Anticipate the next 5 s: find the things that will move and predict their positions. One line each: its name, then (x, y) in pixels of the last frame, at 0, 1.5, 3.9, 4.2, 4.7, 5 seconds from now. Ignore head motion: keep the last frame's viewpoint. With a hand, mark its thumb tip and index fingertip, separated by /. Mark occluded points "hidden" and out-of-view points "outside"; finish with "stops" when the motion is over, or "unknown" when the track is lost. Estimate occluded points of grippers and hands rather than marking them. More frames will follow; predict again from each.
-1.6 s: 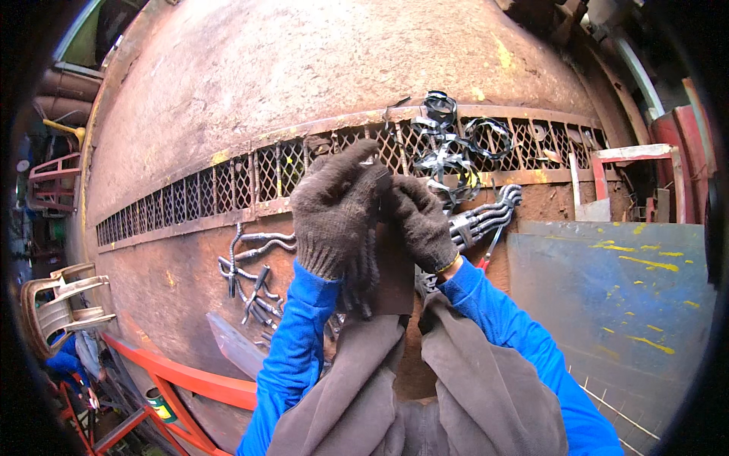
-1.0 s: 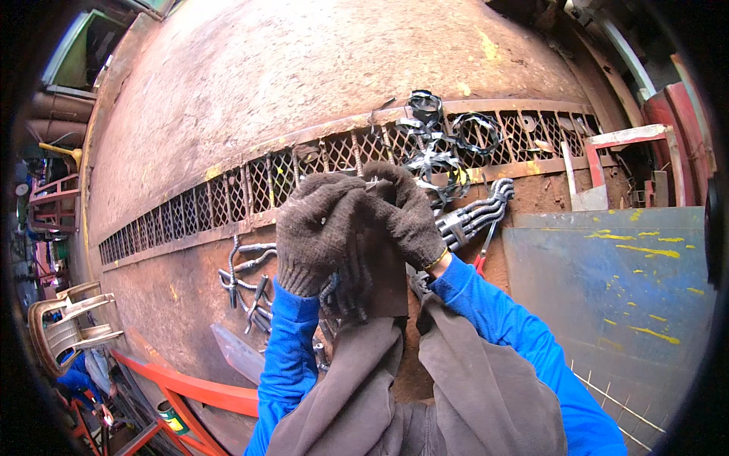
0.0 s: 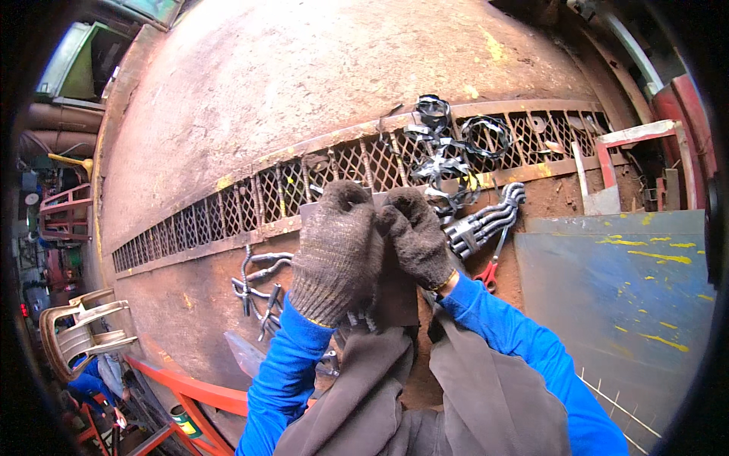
bundle of bent metal rods: (362, 279) (366, 259) (366, 256) (368, 258) (355, 257) (346, 262)
black and silver binding strip: hidden (372, 207) (393, 207) (406, 204) (385, 199) (368, 217)
left hand: (373, 231)/(373, 215) (365, 223)/(360, 211) (384, 245)/(390, 220) (379, 243)/(395, 219) (324, 211)/(350, 214) (305, 209)/(326, 211)
right hand: (383, 211)/(382, 202) (382, 204)/(374, 187) (414, 203)/(399, 186) (408, 212)/(394, 191) (374, 221)/(370, 186) (371, 229)/(359, 206)

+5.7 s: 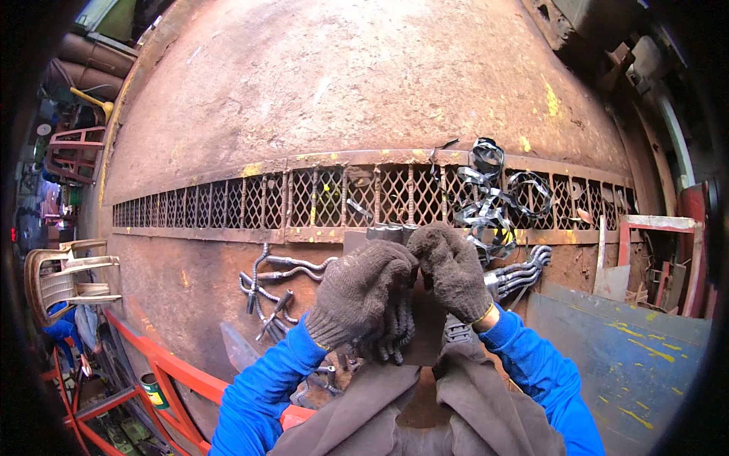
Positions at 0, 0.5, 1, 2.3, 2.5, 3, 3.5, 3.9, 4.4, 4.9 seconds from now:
bundle of bent metal rods: (393, 296) (383, 308) (376, 317) (387, 311) (387, 306) (389, 297) (387, 304) (390, 300) (393, 299) (391, 308)
black and silver binding strip: hidden hidden hidden (407, 283) (406, 273) (398, 277) (400, 269) (401, 270) (392, 272) (409, 270)
left hand: (401, 270)/(404, 264) (399, 271)/(404, 261) (396, 300)/(393, 285) (391, 300)/(402, 280) (388, 302)/(406, 289) (390, 314)/(418, 283) (372, 307)/(403, 282) (389, 293)/(401, 289) (387, 314)/(428, 283) (396, 296)/(411, 287)
right hand: (426, 240)/(410, 246) (403, 260)/(402, 248) (407, 287)/(402, 272) (427, 276)/(411, 268) (425, 273)/(410, 267) (425, 294)/(426, 265) (429, 281)/(416, 270) (426, 281)/(416, 277) (445, 280)/(432, 280) (436, 271)/(423, 267)

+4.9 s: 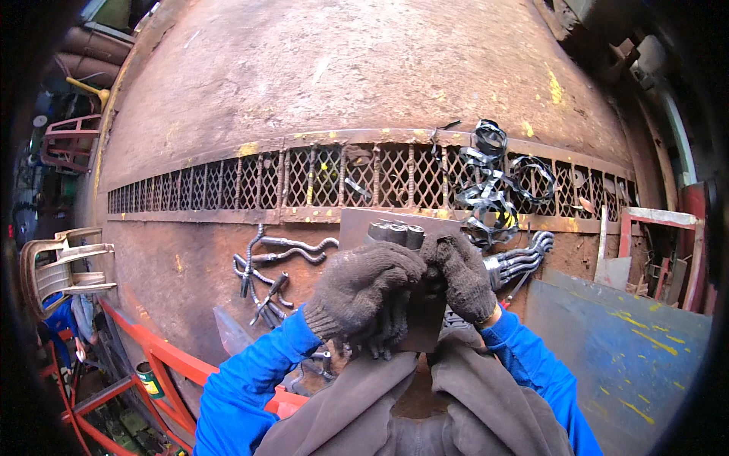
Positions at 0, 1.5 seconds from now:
left hand: (397, 278)/(412, 269) (388, 284)/(388, 259)
right hand: (438, 253)/(424, 250) (432, 240)/(410, 246)

